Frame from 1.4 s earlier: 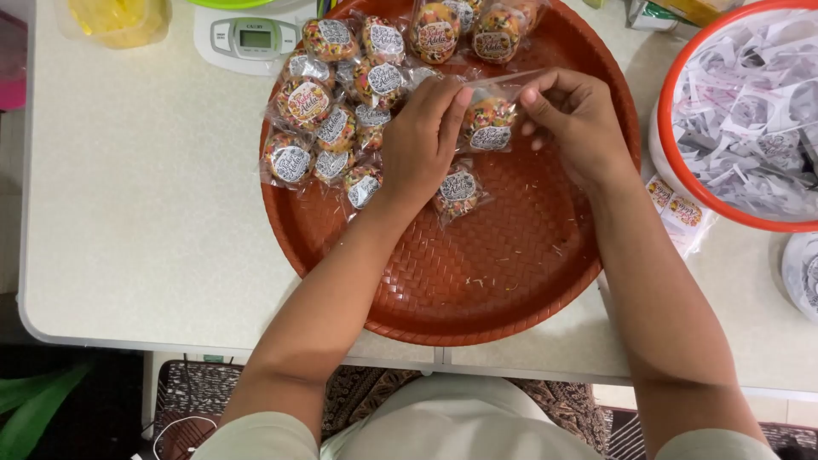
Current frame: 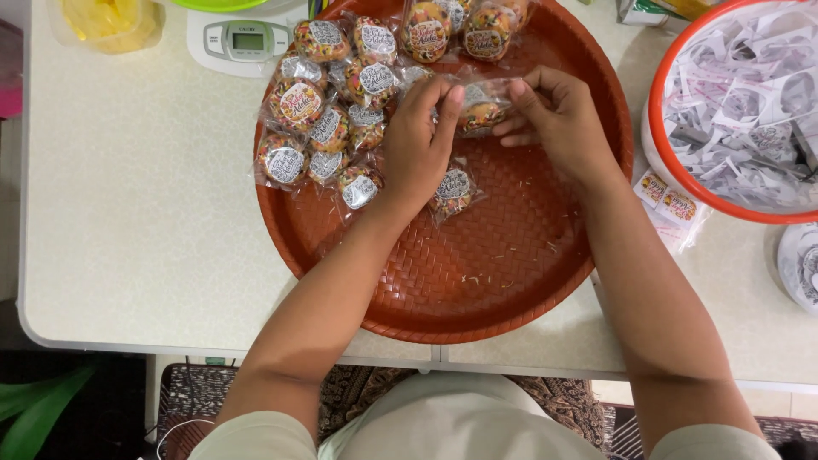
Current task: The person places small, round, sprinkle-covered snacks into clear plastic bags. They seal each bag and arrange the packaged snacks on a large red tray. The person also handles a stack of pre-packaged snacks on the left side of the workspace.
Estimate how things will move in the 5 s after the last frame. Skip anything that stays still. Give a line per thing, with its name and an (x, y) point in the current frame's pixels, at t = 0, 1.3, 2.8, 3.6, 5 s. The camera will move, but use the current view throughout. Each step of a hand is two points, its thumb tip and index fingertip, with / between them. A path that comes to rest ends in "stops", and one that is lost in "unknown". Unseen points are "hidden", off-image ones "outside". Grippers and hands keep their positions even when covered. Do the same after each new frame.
bagged sprinkle doughnut: (482, 110) (485, 112) (491, 124) (480, 111) (517, 188)
left hand: (457, 95)/(458, 107) (466, 105)/(467, 132) (492, 140)/(499, 73) (488, 123)/(482, 96) (496, 201)/(482, 188)
right hand: (510, 87)/(507, 99) (515, 89)/(511, 111) (516, 102)/(503, 112) (482, 128)/(482, 91) (523, 80)/(516, 52)

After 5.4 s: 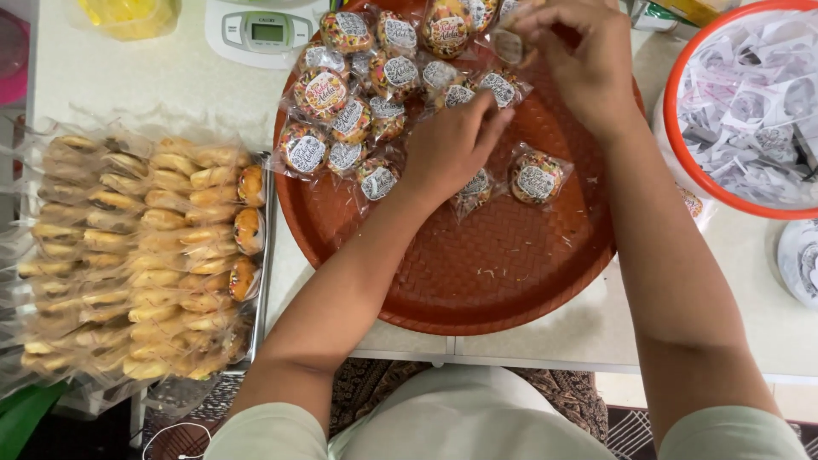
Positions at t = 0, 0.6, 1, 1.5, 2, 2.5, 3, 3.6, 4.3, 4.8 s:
bagged sprinkle doughnut: (509, 43) (529, 142) (526, 132) (502, 127) (506, 126) (499, 131) (500, 136) stops
left hand: (508, 112)/(490, 122) (513, 125)/(500, 113) (511, 120)/(501, 119) (498, 107)/(487, 93) (499, 118)/(492, 112) (491, 123)/(486, 111) (499, 123)/(486, 117) (498, 121)/(492, 108) (487, 129)/(495, 113) (483, 129)/(496, 112)
right hand: (528, 30)/(517, 35) (547, 91)/(555, 68) (541, 83)/(555, 67) (508, 112)/(515, 88) (538, 112)/(523, 115) (494, 124)/(501, 112) (508, 117)/(510, 120) (510, 109)/(509, 117) (512, 114)/(509, 118) (513, 115)/(509, 122)

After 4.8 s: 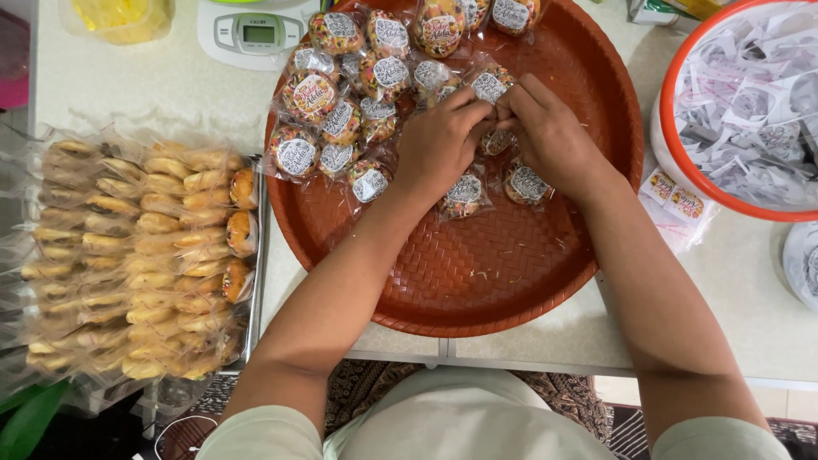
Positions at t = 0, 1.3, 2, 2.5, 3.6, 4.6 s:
bagged sprinkle doughnut: (496, 137) (495, 139) (492, 121) (486, 126) (486, 113) (493, 126)
left hand: (478, 127)/(491, 110) (488, 118)/(497, 116) (480, 102)/(479, 95) (481, 103)/(473, 105) (482, 87)/(471, 90) (430, 413)/(438, 427)
right hand: (508, 113)/(503, 121) (504, 116)/(511, 121) (768, 1)/outside (810, 93)/(801, 83) (513, 102)/(511, 82) (512, 100)/(519, 102)

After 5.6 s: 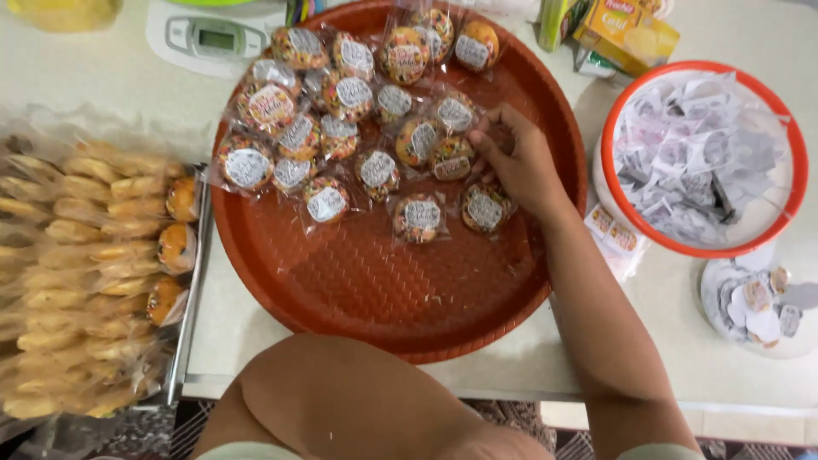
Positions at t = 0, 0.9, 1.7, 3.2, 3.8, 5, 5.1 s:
left hand: (461, 302)/(445, 304) (465, 133)/(444, 109) (456, 143)/(453, 145) (450, 137)/(442, 135) (448, 134)/(443, 143) stops
right hand: (473, 133)/(477, 134) (484, 136)/(490, 143) (491, 136)/(497, 142) (487, 145)/(484, 141) (487, 147)/(484, 134) (491, 138)/(487, 134) (492, 137)/(491, 132)

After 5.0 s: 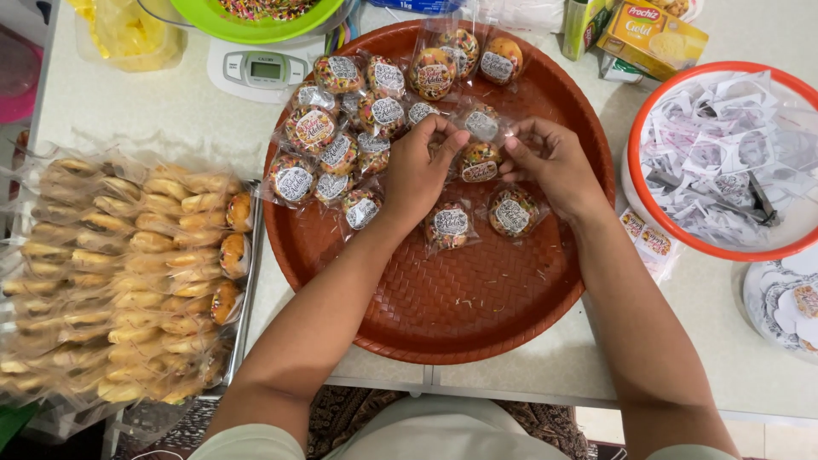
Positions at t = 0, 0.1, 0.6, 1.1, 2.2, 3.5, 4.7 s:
bagged sprinkle doughnut: (479, 161) (480, 160) (479, 159) (480, 159) (485, 159) (492, 159) (497, 169)
left hand: (463, 132)/(457, 143) (463, 132)/(456, 144) (465, 129)/(462, 139) (461, 128)/(463, 144) (472, 136)/(466, 147) (472, 143)/(469, 165) (476, 167)/(463, 181)
right hand: (508, 140)/(505, 137) (509, 140)/(508, 135) (507, 141)/(500, 139) (509, 140)/(505, 141) (511, 138)/(506, 139) (520, 137)/(517, 153) (515, 152)/(512, 166)

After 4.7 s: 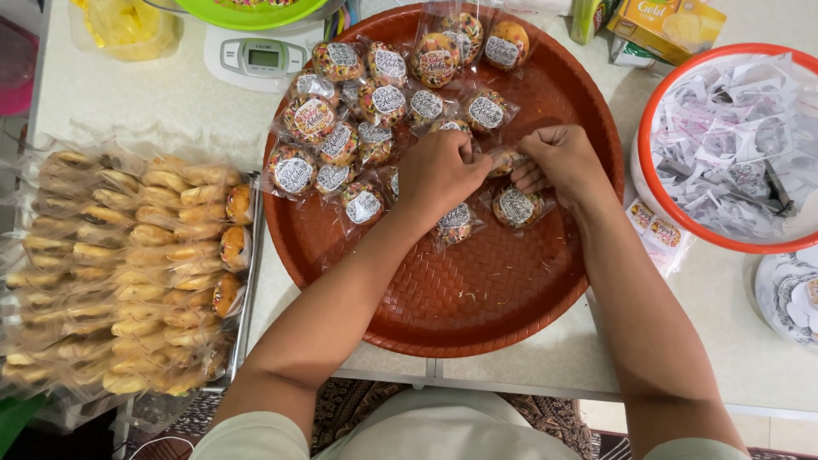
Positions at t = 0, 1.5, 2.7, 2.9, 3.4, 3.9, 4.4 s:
bagged sprinkle doughnut: (501, 161) (500, 141) (510, 157) stops
left hand: (480, 160)/(467, 174) (507, 149)/(475, 172) (488, 134)/(464, 179) (488, 134)/(464, 178) (485, 137)/(476, 169) (487, 144)/(473, 150) (483, 145)/(471, 158)
right hand: (520, 143)/(517, 158) (538, 102)/(525, 93) (519, 114)/(518, 119) (519, 114)/(520, 119) (520, 113)/(520, 121) (523, 118)/(522, 125) (525, 119)/(523, 127)

